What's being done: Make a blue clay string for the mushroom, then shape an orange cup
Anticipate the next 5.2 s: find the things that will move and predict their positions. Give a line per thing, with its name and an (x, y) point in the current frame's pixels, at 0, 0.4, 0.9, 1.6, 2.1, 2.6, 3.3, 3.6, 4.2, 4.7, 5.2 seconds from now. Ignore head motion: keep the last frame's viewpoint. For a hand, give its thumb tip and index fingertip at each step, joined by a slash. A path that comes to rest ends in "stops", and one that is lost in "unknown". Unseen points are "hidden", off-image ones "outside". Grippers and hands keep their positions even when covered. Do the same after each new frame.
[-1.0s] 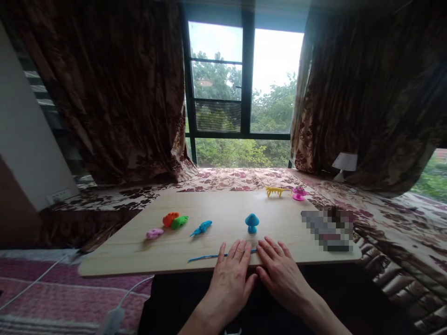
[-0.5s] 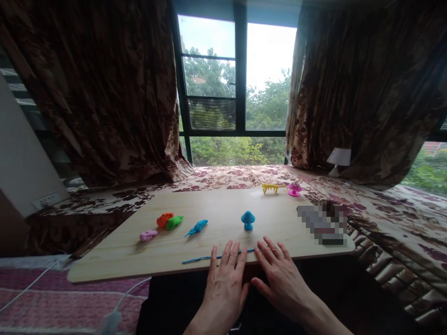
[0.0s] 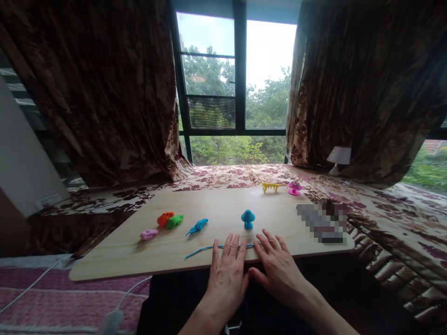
left hand: (246, 272)/(250, 244) (249, 268)/(251, 242) (246, 269)/(251, 242) (236, 270)/(240, 245) (234, 268)/(240, 244) (232, 271)/(237, 242) (226, 271)/(232, 242) (226, 272)/(232, 242) (227, 274)/(232, 244) (226, 272)/(230, 242) (244, 268)/(248, 239)
right hand: (254, 273)/(254, 246) (254, 267)/(253, 242) (254, 270)/(251, 244) (247, 276)/(245, 246) (247, 278)/(246, 244) (250, 274)/(248, 243) (238, 273)/(237, 242) (239, 273)/(237, 242) (242, 275)/(238, 245) (244, 273)/(241, 243) (275, 272)/(269, 245)

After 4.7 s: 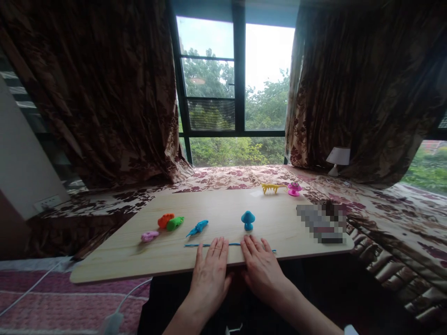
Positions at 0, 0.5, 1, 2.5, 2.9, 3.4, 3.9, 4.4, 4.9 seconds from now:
left hand: (226, 276)/(230, 245) (244, 271)/(247, 242) (264, 282)/(265, 250) (259, 274)/(257, 238) (207, 241)/(209, 233) (199, 239)/(203, 243) (200, 238)/(203, 244) (217, 250)/(224, 236) (244, 275)/(242, 241)
right hand: (244, 277)/(241, 246) (275, 275)/(269, 248) (278, 281)/(266, 253) (290, 271)/(272, 241) (282, 244)/(278, 244) (280, 240)/(276, 244) (280, 236)/(273, 238) (279, 245)/(264, 238) (248, 274)/(247, 244)

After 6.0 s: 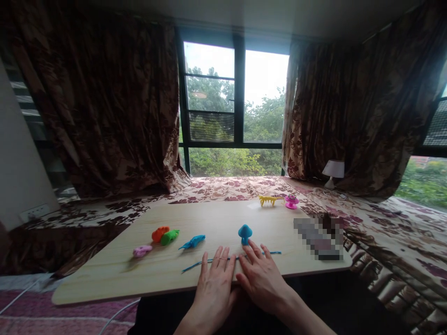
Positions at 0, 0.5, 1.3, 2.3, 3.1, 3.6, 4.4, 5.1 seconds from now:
long blue clay string: (234, 259) (232, 260) (230, 260) (228, 261) (226, 263) (237, 254) stops
left hand: (237, 282)/(238, 254) (224, 286)/(232, 257) (221, 283)/(226, 255) (208, 290)/(214, 262) (196, 289)/(208, 257) (204, 262)/(209, 260) (186, 260)/(187, 266) (187, 258)/(190, 265)
right hand: (239, 271)/(238, 256) (239, 272)/(237, 259) (235, 268)/(232, 255) (221, 278)/(223, 261) (223, 279)/(223, 265) (279, 248)/(279, 255) (284, 246)/(280, 248) (288, 247)/(283, 251)

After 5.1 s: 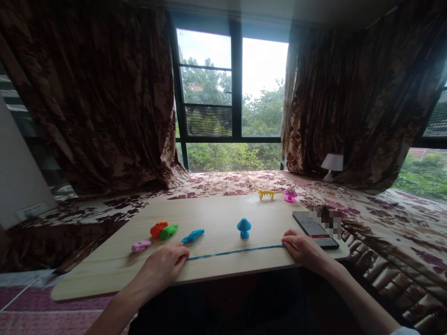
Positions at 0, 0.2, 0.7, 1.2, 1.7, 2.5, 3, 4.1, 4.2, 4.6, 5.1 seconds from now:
long blue clay string: (236, 251) (238, 251) (237, 254) (237, 251) (239, 251) (248, 250) (246, 250) (255, 248) stops
left hand: (185, 255)/(188, 262) (190, 256)/(193, 240) (263, 290)/(267, 253) (256, 288)/(264, 252) (260, 287)/(265, 249) (235, 263)/(239, 248) (207, 255)/(208, 263) (187, 259)/(192, 253) (187, 256)/(192, 245) (275, 279)/(277, 248) (268, 286)/(274, 251)
right hand: (287, 242)/(282, 246) (293, 245)/(284, 238) (281, 278)/(274, 252) (283, 279)/(276, 251) (299, 269)/(291, 242) unknown

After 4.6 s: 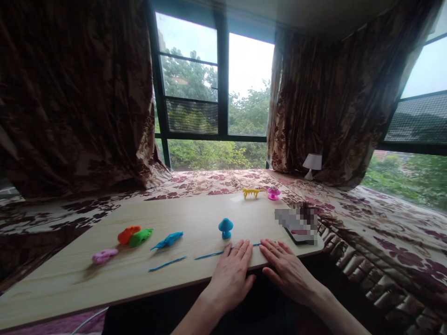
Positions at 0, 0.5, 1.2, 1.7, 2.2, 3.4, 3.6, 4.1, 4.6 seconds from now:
left hand: (255, 279)/(257, 247) (247, 286)/(255, 250) (225, 280)/(228, 247) (221, 283)/(228, 251) (222, 285)/(227, 253) (220, 289)/(226, 252) (224, 284)/(227, 250) (228, 273)/(233, 251) (209, 256)/(212, 256)

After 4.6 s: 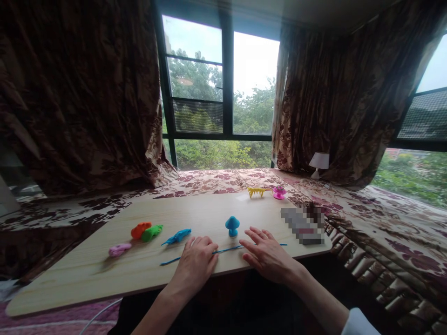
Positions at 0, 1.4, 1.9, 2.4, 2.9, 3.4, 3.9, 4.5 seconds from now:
short blue clay string piece: (175, 260) (175, 260) (175, 260) (175, 260) (175, 260) (175, 260) (184, 256) (175, 236)
left hand: (216, 252)/(220, 252) (214, 252)/(217, 255) (207, 244)/(207, 251) (220, 246)/(228, 233) (262, 266)/(253, 243) (236, 266)/(236, 245) (189, 253)/(190, 259) (198, 244)/(201, 249)
right hand: (246, 256)/(240, 243) (272, 244)/(266, 238) (278, 235)/(276, 239) (268, 253)/(256, 247) (268, 257)/(256, 245) (274, 257)/(258, 239) (270, 245)/(262, 241) (283, 242)/(282, 246)

